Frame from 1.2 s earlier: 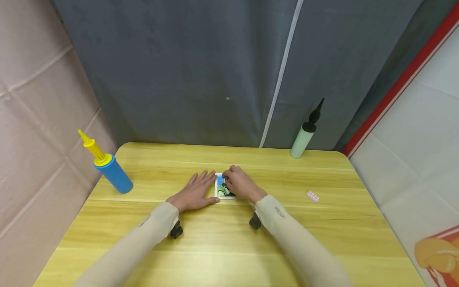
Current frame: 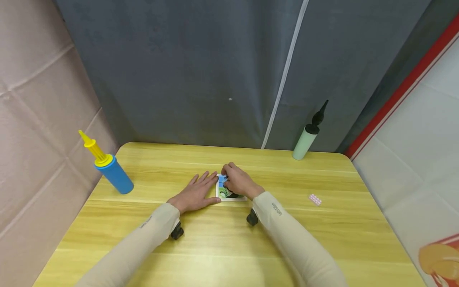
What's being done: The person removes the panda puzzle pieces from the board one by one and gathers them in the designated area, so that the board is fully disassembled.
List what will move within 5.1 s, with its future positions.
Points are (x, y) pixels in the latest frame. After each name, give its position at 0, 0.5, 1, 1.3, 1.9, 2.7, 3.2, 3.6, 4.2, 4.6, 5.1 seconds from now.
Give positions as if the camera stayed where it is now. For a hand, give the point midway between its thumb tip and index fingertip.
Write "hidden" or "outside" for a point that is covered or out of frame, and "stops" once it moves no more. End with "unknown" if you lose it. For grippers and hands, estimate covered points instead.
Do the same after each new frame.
blue sky corner puzzle piece: (223, 179) (223, 179) (251, 167) stops
right hand: (223, 179) (224, 177) (251, 165) (253, 167) (251, 168) (235, 180) (231, 180) stops

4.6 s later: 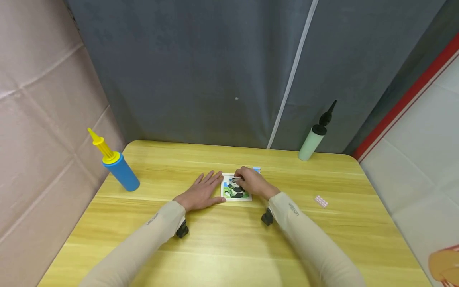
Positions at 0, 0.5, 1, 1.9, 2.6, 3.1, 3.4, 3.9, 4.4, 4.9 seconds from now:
panda ear and eye puzzle piece: (235, 179) (235, 179) (236, 178) (267, 166) (268, 170) stops
right hand: (235, 181) (235, 180) (235, 177) (269, 164) (270, 169) (265, 168) (249, 176) (244, 180) stops

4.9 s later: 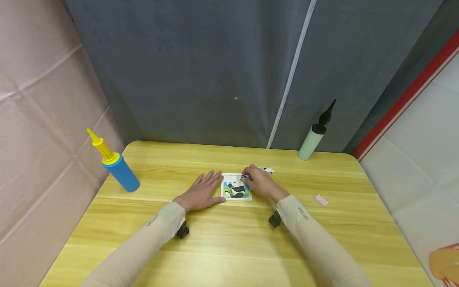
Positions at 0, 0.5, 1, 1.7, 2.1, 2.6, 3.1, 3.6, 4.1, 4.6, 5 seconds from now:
panda ear and sky corner puzzle piece: (245, 178) (256, 170) (277, 166) (280, 171) stops
right hand: (242, 179) (255, 169) (276, 165) (280, 170) (278, 168) (254, 172) (231, 184) (229, 188) (228, 186) (226, 188) (235, 182)

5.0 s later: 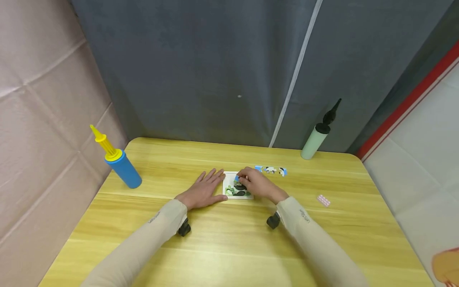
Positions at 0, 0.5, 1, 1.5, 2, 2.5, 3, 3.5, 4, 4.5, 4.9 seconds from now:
sky and bamboo edge puzzle piece: (237, 180) (259, 181) stops
black and white panda chest puzzle piece: (239, 187) (239, 187) (239, 187) (239, 187) (239, 187) (239, 187) (238, 185) (238, 184) (238, 184) (247, 183) (272, 179)
right hand: (237, 180) (260, 179) (262, 180) (257, 175) (243, 182) (237, 185) (236, 185) (237, 184) (236, 181) (248, 177) (274, 174)

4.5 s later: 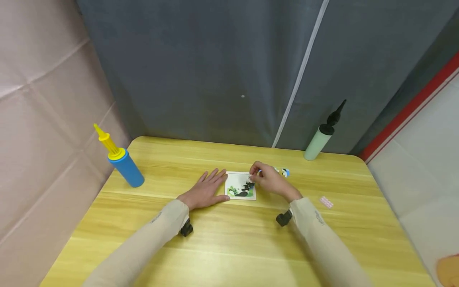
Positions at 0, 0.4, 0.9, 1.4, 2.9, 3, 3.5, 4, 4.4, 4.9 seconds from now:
black and white panda chest puzzle piece: (250, 184) (275, 180) (278, 183) stops
panda shoulder and sky edge puzzle piece: (249, 186) (249, 186) (249, 186) (249, 186) (249, 186) (249, 186) (250, 185) (274, 179) (289, 184) (288, 184)
right hand: (250, 177) (277, 175) (280, 178) (271, 176) (247, 188) (248, 189) (253, 189) (274, 179) (289, 182) (289, 183)

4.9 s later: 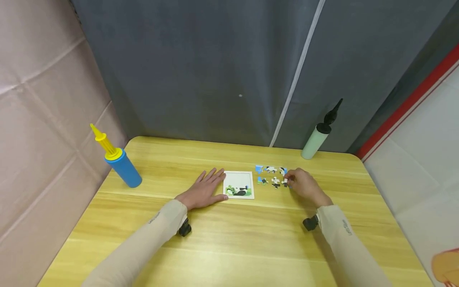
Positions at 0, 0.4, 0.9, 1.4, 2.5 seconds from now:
right hand: (286, 182) (278, 177) (242, 185) (228, 191) (229, 187)

